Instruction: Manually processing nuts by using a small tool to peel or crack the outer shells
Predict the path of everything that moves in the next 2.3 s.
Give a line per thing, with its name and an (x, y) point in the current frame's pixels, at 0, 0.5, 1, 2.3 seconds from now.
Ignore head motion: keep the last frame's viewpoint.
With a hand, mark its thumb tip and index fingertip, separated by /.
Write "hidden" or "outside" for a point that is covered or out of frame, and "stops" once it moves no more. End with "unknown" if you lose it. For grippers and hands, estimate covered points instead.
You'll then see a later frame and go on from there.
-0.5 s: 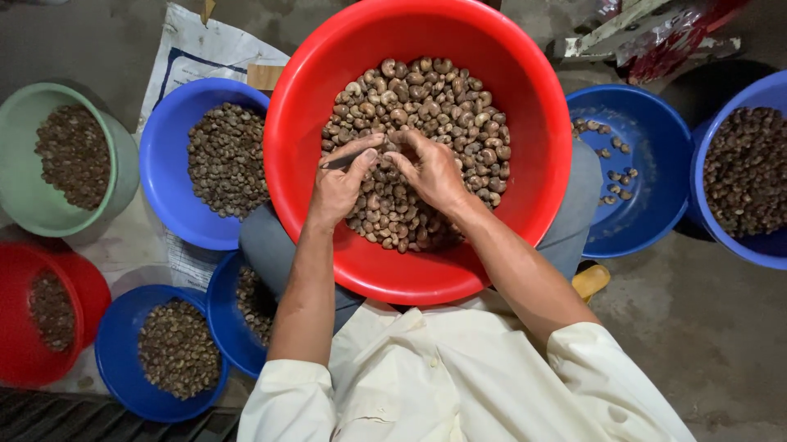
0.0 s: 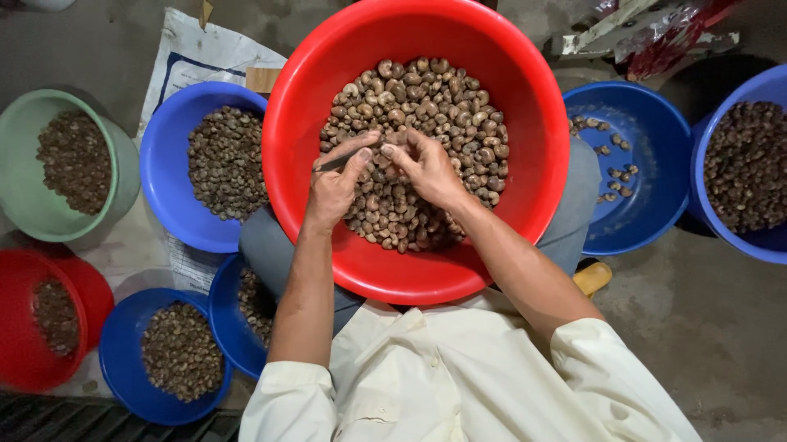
brown cashew nut: (384, 145) (438, 123) (632, 159) hidden
right hand: (390, 148)/(389, 143) (446, 121)/(446, 108) (628, 161)/(643, 151) (400, 135)/(396, 131)

